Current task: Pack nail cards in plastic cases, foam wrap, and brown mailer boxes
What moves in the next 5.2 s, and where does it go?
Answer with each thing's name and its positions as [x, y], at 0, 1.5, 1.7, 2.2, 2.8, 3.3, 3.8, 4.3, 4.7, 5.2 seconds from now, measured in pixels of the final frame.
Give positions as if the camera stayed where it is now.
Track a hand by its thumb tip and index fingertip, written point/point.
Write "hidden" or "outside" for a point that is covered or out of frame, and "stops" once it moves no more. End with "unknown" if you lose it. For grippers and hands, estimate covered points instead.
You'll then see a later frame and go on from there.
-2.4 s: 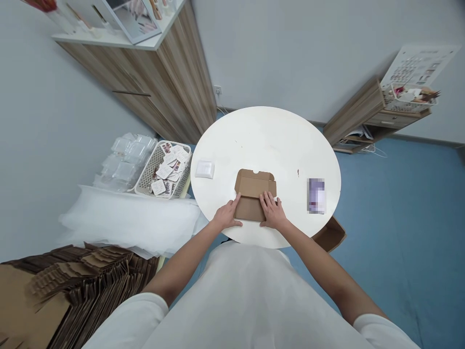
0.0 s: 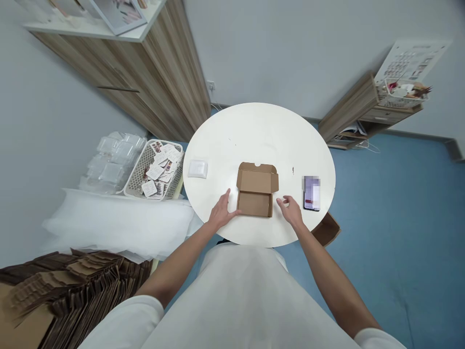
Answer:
brown cardboard mailer box: [256, 192] [256, 192] [256, 192] [256, 192] [256, 192] [256, 192] [257, 192] [259, 185] [257, 189] [255, 202]
white foam-wrapped packet: [198, 169] [189, 166] [187, 168] [246, 196] [259, 205] [260, 209] [257, 202] [257, 202] [257, 202] hidden
left hand: [240, 209]/[230, 189] [187, 170]/[194, 168] [185, 175]/[193, 171] [239, 201]/[243, 196] [257, 208]/[251, 206] [248, 203]/[247, 199] [235, 171]/[241, 179] [236, 168]/[245, 173] [231, 173]/[240, 175] [239, 194]/[243, 195]
right hand: [279, 199]/[283, 198] [201, 176]/[206, 169] [204, 181]/[207, 172] [259, 207]/[259, 198] [258, 215]/[257, 208] [265, 211]/[263, 205] [287, 180]/[275, 186] [289, 175]/[273, 178] [289, 182]/[275, 180] [282, 198]/[271, 199]

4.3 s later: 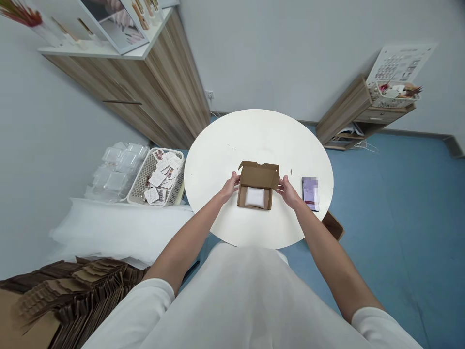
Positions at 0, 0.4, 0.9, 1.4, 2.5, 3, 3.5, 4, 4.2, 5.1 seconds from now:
brown cardboard mailer box: [257, 187] [256, 191] [254, 204] [254, 205] [255, 203] [255, 205] [256, 205] [256, 206] [257, 207] [255, 211]
left hand: [234, 172]/[243, 176] [230, 176]/[239, 179] [238, 197]/[242, 198] [240, 208]/[234, 201] [240, 211]/[235, 203] [243, 223]/[240, 202] [242, 205]/[239, 195] [243, 204]/[241, 194] [240, 200]/[242, 198] [240, 213]/[239, 203]
right hand: [286, 176]/[271, 180] [286, 183]/[273, 182] [280, 199]/[270, 200] [268, 210]/[271, 205] [269, 212]/[273, 210] [267, 221]/[271, 204] [274, 201]/[271, 204] [276, 198]/[275, 211] [275, 200]/[275, 212] [272, 215]/[272, 207]

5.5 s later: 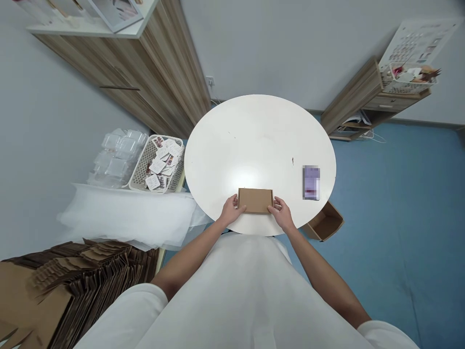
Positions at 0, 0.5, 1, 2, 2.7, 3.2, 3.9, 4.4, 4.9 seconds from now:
brown cardboard mailer box: [255, 201] [254, 202] [259, 206] [387, 236] hidden hidden hidden hidden hidden
left hand: [246, 207]/[238, 195] [250, 210]/[239, 197] [252, 208]/[244, 197] [379, 245]/[368, 224] [296, 222]/[291, 212] [212, 230]/[212, 223] [156, 208]/[153, 202] [150, 188]/[150, 186] [151, 188]/[153, 185]
right hand: [270, 207]/[274, 198] [267, 211]/[270, 202] [271, 216]/[277, 205] [394, 257]/[400, 256] [321, 222]/[317, 214] [223, 226]/[223, 224] [180, 199]/[180, 198] [159, 187]/[160, 181] [160, 187]/[161, 182]

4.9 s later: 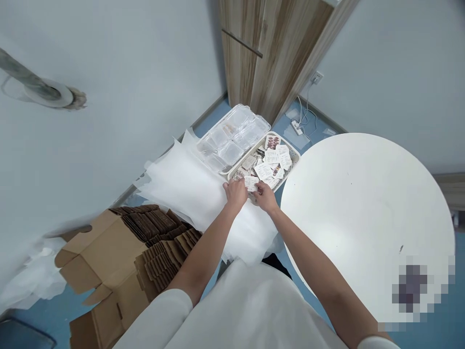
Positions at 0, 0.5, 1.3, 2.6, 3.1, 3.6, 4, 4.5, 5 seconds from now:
nail card with dark nails: [251, 183] [256, 187] [370, 285] [398, 310] [320, 251] [297, 220] [299, 219] [299, 209] [300, 202]
left hand: [245, 188]/[245, 184] [245, 189]/[246, 181] [343, 282]/[352, 265] [368, 307]/[379, 278] [306, 253]/[312, 233] [286, 226]/[291, 209] [288, 239]/[292, 225] [287, 225]/[289, 211] [288, 217]/[291, 204]
right hand: [254, 193]/[253, 185] [257, 197]/[257, 189] [357, 287]/[356, 268] [403, 302]/[385, 285] [322, 258]/[323, 237] [299, 229]/[301, 215] [297, 241]/[298, 227] [293, 228]/[296, 215] [291, 222]/[295, 209]

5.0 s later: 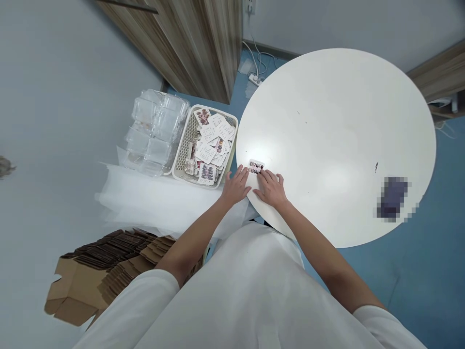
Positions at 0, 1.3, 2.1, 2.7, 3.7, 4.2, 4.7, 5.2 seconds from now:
clear hinged plastic case: hidden hidden hidden [153, 155] [275, 286] [351, 286] [381, 251] [372, 241]
left hand: [251, 186]/[251, 172] [238, 233]/[234, 221] [147, 173]/[146, 164] [138, 166]/[148, 156] [271, 303]/[272, 245] [336, 291]/[336, 245] [364, 261]/[357, 221] [353, 253]/[350, 213]
right hand: [255, 189]/[257, 174] [261, 213]/[252, 203] [171, 161]/[175, 149] [168, 153]/[173, 145] [283, 293]/[289, 251] [342, 302]/[361, 267] [365, 257]/[372, 242] [354, 252]/[362, 237]

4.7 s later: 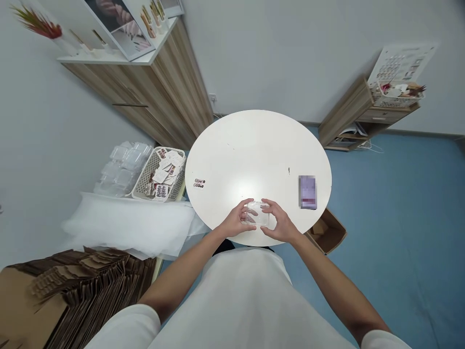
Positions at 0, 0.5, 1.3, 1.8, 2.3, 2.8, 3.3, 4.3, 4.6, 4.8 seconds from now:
clear hinged plastic case: [258, 213] [252, 208] [253, 209] [252, 205] [255, 201] [254, 199] stops
left hand: [258, 230]/[255, 201] [249, 224]/[250, 197] [243, 219]/[246, 214] [245, 217]/[246, 211] [246, 212]/[247, 203] [246, 215]/[248, 204] [247, 214]/[248, 202] [196, 198]/[196, 190] [194, 190]/[195, 178] [196, 190]/[198, 177]
right hand: [263, 229]/[262, 213] [255, 226]/[258, 213] [264, 195]/[261, 206] [263, 221]/[265, 209] [262, 214]/[264, 203] [261, 217]/[261, 203] [260, 215]/[262, 201] [221, 203]/[221, 197] [206, 194]/[209, 184] [203, 192]/[208, 181]

